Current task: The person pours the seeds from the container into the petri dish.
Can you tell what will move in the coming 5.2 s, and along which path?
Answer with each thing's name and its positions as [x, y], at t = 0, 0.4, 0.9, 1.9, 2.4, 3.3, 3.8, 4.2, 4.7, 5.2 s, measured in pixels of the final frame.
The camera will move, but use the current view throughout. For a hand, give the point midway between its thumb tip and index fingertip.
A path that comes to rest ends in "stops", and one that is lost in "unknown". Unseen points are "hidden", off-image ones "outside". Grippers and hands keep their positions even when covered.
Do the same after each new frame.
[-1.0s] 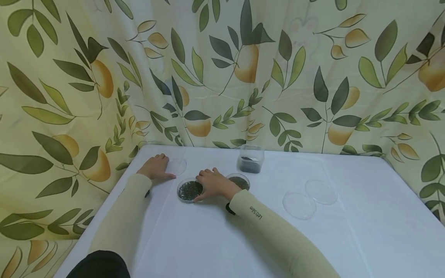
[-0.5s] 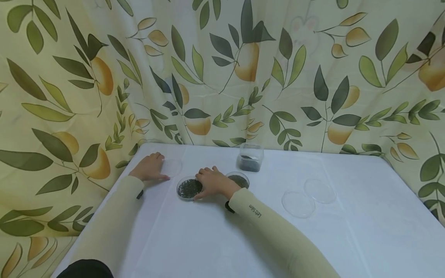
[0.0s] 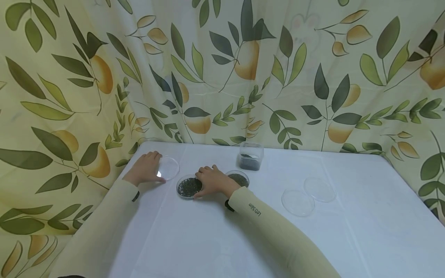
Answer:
clear round petri dish lid: [167, 168] [169, 172] [170, 171] [173, 171] [181, 172] [189, 181] [190, 183] stops
left hand: [172, 169] [173, 171] [176, 170] [180, 171] [188, 172] [198, 178] [201, 181] [202, 182] [202, 184] [204, 177]
right hand: [203, 186] [204, 186] [204, 185] [205, 186] [205, 186] [208, 185] [209, 185] [208, 185] [208, 184] [209, 180]

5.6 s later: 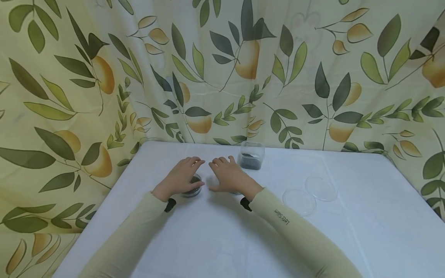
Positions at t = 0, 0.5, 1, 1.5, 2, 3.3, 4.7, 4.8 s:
left hand: [212, 172] [227, 171] [234, 166] [239, 158] [239, 154] [249, 153] [253, 154] [253, 154]
right hand: [218, 176] [239, 178] [264, 185] [282, 190] [298, 195] [314, 204] stops

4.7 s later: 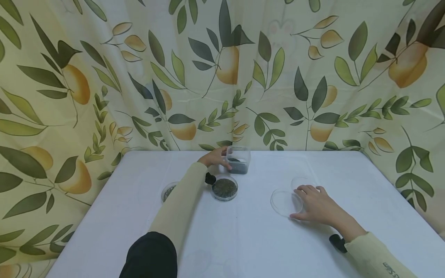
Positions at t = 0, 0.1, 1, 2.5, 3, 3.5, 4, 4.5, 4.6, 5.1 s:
clear square seed container: [238, 160] [238, 160] [239, 160] [242, 161] [243, 164] [250, 168] [258, 173] [267, 177] [268, 178] [272, 180]
left hand: [239, 158] [239, 158] [242, 158] [246, 158] [247, 161] [253, 166] [262, 171] [269, 175] [270, 176] [272, 177]

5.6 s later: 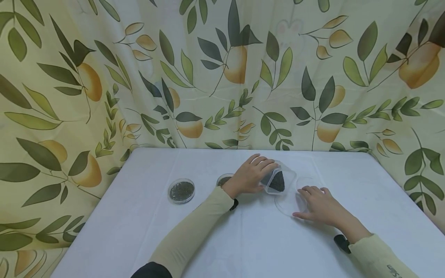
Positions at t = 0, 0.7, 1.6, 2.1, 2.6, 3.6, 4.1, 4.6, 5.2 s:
clear square seed container: [279, 178] [282, 179] [285, 177] [286, 176] stops
left hand: [279, 176] [283, 177] [285, 175] [285, 173] [287, 172] stops

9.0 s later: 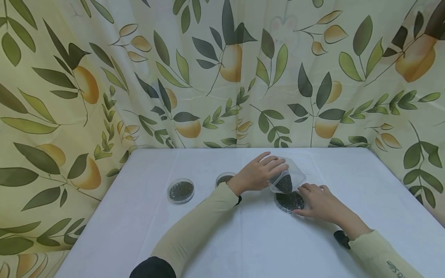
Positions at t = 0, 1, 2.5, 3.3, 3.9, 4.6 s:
clear square seed container: [287, 177] [284, 170] [260, 161] [255, 162] stops
left hand: [286, 174] [284, 168] [263, 158] [255, 159] [253, 160] [278, 170]

